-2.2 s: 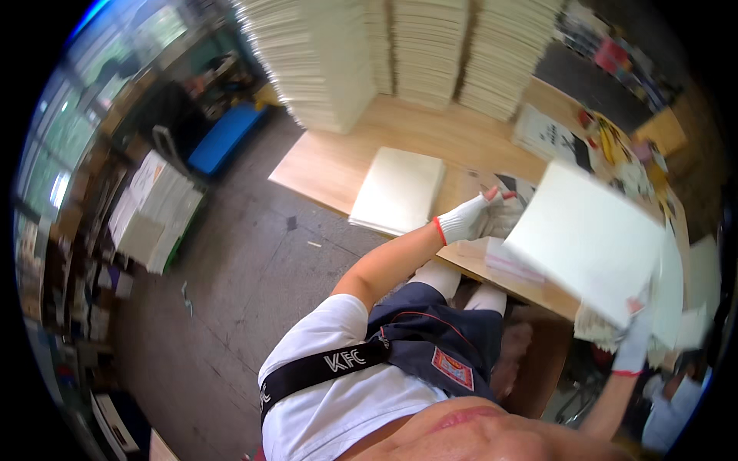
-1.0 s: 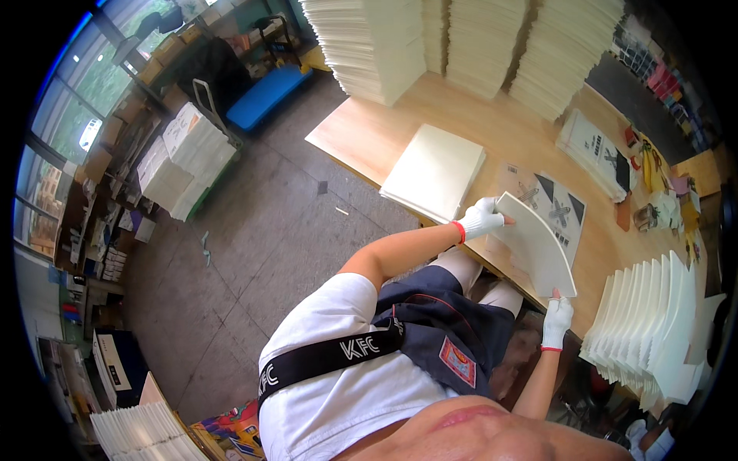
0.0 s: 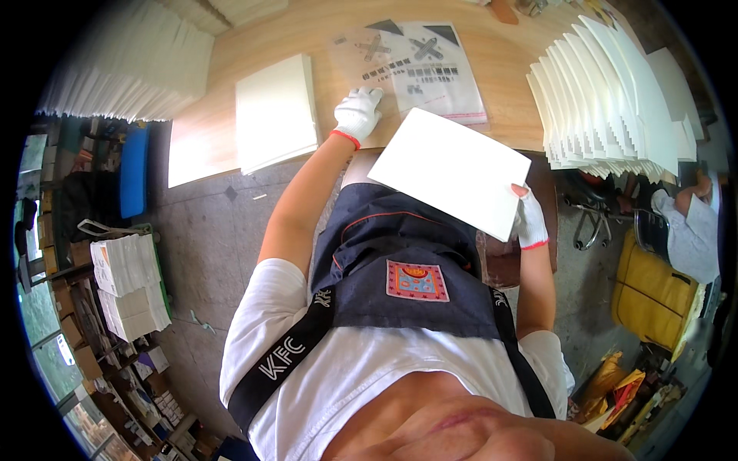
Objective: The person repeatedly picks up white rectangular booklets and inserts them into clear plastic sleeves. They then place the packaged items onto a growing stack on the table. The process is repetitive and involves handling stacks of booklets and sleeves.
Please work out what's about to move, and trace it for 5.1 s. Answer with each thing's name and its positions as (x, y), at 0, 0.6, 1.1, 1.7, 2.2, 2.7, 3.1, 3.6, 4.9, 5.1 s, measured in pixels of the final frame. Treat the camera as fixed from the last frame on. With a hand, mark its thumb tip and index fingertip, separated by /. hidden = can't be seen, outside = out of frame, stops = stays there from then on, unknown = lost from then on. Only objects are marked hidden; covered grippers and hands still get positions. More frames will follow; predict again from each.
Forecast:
white paper booklet: (450, 171) (445, 164) (447, 163) (448, 140) (446, 148) (451, 146) (438, 154) (406, 108) (397, 104) (390, 115)
clear printed plastic sleeve: (375, 76) (377, 70) (383, 68) (392, 73) (403, 73) (403, 76) (392, 87) (408, 111) (398, 108) (391, 114)
left hand: (373, 113)/(377, 100) (377, 112)/(377, 96) (382, 102)/(393, 91) (363, 103)/(377, 90) (373, 134)/(372, 113) (376, 111)/(378, 116) (400, 125)/(401, 121) (411, 173)/(415, 171) (374, 169)/(368, 168) (360, 161)/(352, 165)
right hand: (514, 186)/(501, 171) (506, 170)/(492, 157) (510, 176)/(496, 160) (492, 170)/(490, 160) (484, 184)/(481, 174) (492, 179)/(491, 171) (480, 192)/(473, 184) (440, 159)/(431, 152) (455, 164)/(451, 145) (439, 155)/(446, 158)

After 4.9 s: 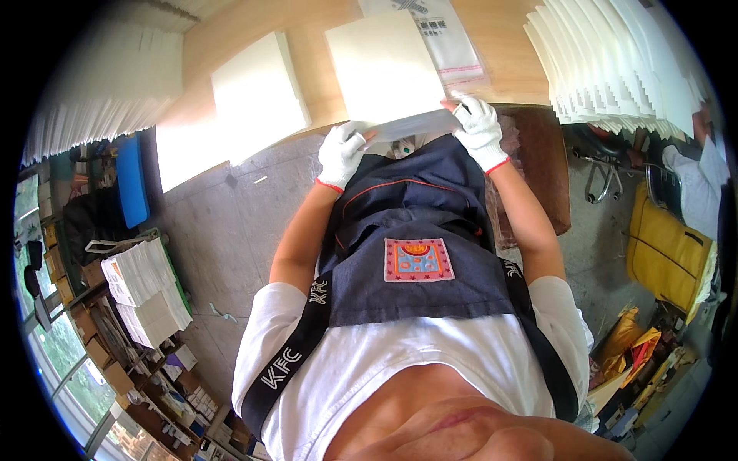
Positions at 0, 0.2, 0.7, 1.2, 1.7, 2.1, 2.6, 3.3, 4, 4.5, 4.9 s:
white paper booklet: (385, 67) (380, 79) (379, 79) (258, 85) (256, 96) stops
clear printed plastic sleeve: (386, 71) (380, 79) (379, 79) (258, 85) (256, 96) stops
white paper booklet: hidden hidden hidden hidden (664, 70) (664, 70) (659, 53) outside (397, 61) (395, 55) (430, 82)
left hand: (370, 139)/(363, 138) (353, 131)/(346, 137) (347, 120)/(345, 118) (229, 137)/(221, 133) (232, 152)/(221, 139) (283, 113)/(276, 99) (293, 122)/(293, 110) (325, 37)/(286, 4) (339, 62)/(327, 48) (348, 67)/(340, 60) (374, 76)/(361, 64)
right hand: (456, 124)/(449, 104) (437, 116)/(446, 118) (481, 127)/(493, 125) (298, 107)/(307, 110) (606, 138)/(601, 140) (692, 128)/(682, 130) (685, 114)/(679, 108) unknown

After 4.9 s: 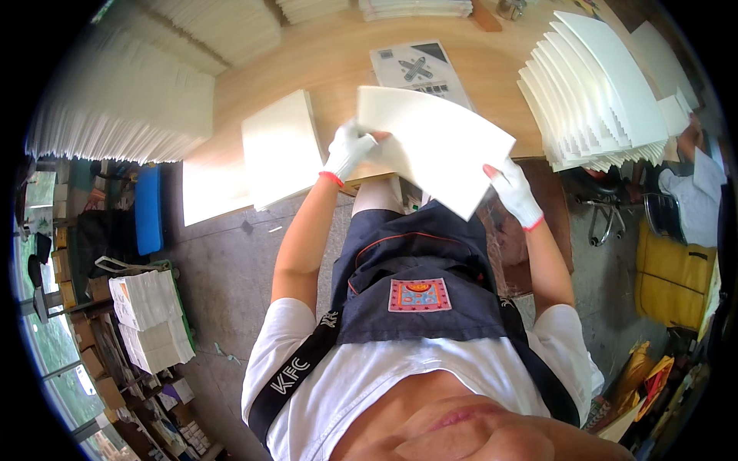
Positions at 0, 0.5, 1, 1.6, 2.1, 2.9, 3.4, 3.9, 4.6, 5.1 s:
white paper booklet: (434, 143) (481, 190) (467, 161) (445, 177) (405, 124) (402, 132) (393, 139) (322, 135) (282, 150) (282, 150)
clear printed plastic sleeve: (421, 76) (422, 92) (418, 94) (409, 118) (407, 129) (404, 137) (393, 139) (321, 135) (282, 150) (282, 150)
white paper booklet: (617, 71) (617, 71) (617, 71) (617, 71) (617, 71) (617, 71) (617, 71) (617, 71) (617, 71) (630, 96)
left hand: (386, 138)/(374, 127) (397, 127)/(402, 116) (390, 125)/(402, 115) (438, 181)/(437, 165) (403, 189)/(407, 188) (366, 199)/(366, 192) (367, 184)/(362, 187) (291, 185)/(289, 178) (262, 203)/(252, 187) (335, 170)/(339, 157)
right hand: (487, 168)/(482, 156) (536, 209)/(524, 194) (507, 198)/(504, 191) (478, 214)/(471, 209) (432, 177)/(424, 173) (529, 209)/(529, 205) (446, 166)/(453, 169) (386, 163)/(383, 160) (605, 160)/(596, 157) (661, 137)/(654, 132)

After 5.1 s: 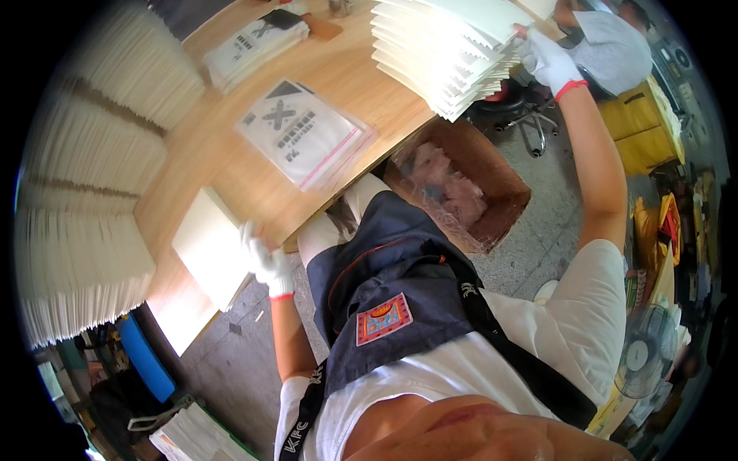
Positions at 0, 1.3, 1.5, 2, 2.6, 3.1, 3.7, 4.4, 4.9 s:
white paper booklet: (479, 14) (381, 170) (371, 161) (352, 172) (310, 165) (300, 165) (299, 171) stops
clear printed plastic sleeve: (296, 133) (294, 134) (294, 131) (290, 138) (312, 168) (303, 168) (302, 175) stops
left hand: (268, 238)/(263, 226) (295, 174)/(295, 161) (290, 171)/(290, 158) (307, 184)/(291, 178) (352, 218)/(352, 212) (317, 233)/(322, 229) (313, 239)/(316, 238) (312, 243)/(317, 243) (311, 245)/(316, 246)
right hand: (530, 28)/(522, 29) (434, 171)/(420, 163) (417, 177)/(411, 174) (403, 199)/(395, 195) (357, 192)/(349, 193) (330, 229)/(326, 220) (355, 207)/(349, 209) (363, 205)/(357, 204) (365, 181)/(362, 187)

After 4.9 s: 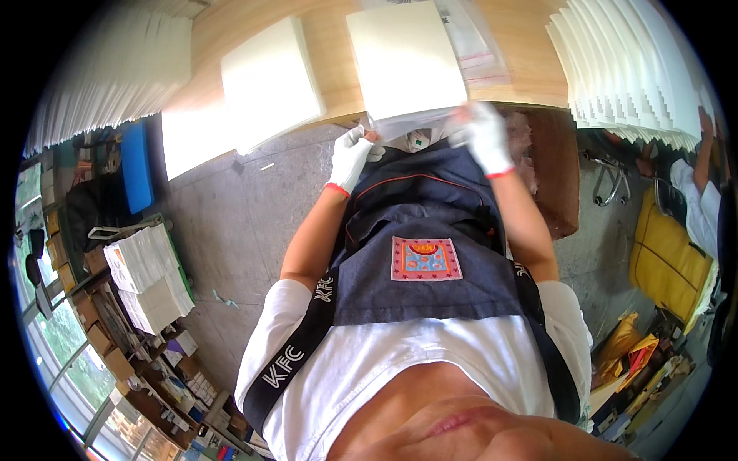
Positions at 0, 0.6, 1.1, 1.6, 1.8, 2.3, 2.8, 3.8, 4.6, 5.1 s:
white paper booklet: (406, 60) (405, 64) (401, 72) (267, 79) stops
clear printed plastic sleeve: (407, 66) (406, 69) (401, 72) (267, 79) stops
white paper booklet: (662, 60) (662, 60) (662, 60) (662, 60) (662, 60) (673, 96) (665, 87) (455, 118) (480, 108) (671, 80)
left hand: (372, 132)/(376, 137) (381, 134)/(379, 132) (363, 114)/(364, 118) (235, 141)/(234, 132) (234, 141)/(226, 133) (274, 104)/(280, 89) (349, 87)/(359, 75) (371, 66)/(380, 57) (354, 71)/(367, 59) (356, 74)/(369, 63)
right hand: (466, 110)/(460, 114) (470, 129)/(460, 109) (471, 106)/(464, 118) (315, 103)/(325, 110) (361, 106)/(354, 108) (683, 144)/(671, 135) (678, 125)/(670, 117) (511, 153)/(499, 133) (536, 158)/(526, 133) (695, 135)/(692, 133)

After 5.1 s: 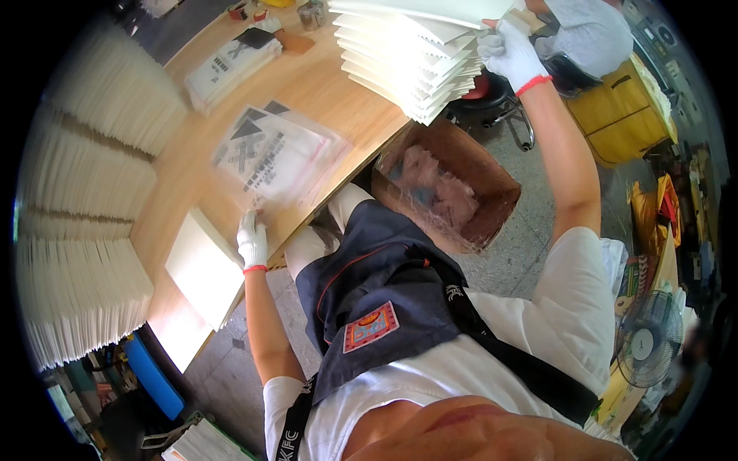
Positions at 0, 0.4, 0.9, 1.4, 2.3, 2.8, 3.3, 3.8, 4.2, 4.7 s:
white paper booklet: (432, 9) (428, 16) (432, 9) outside (341, 211) (322, 199) (317, 200) (309, 214) (313, 218) (271, 196)
clear printed plastic sleeve: (258, 168) (259, 167) (258, 167) (255, 174) (259, 173) (255, 180) (252, 181) (250, 204) (289, 190) (278, 196)
left hand: (258, 227)/(260, 213) (259, 229)/(261, 214) (264, 223)/(261, 207) (273, 216)/(264, 202) (271, 216)/(262, 200) (262, 214)/(263, 202) (260, 224)/(257, 207) (287, 221)/(261, 233) (341, 221)/(341, 212) (315, 243)/(319, 238)
right hand: (483, 18)/(480, 20) (475, 23)/(467, 19) (483, 14)/(472, 8) outside (413, 184)/(395, 174) (389, 195)/(381, 184) (379, 207)/(374, 197) (375, 218)/(369, 212) (375, 240)/(367, 232) (325, 223)/(322, 226)

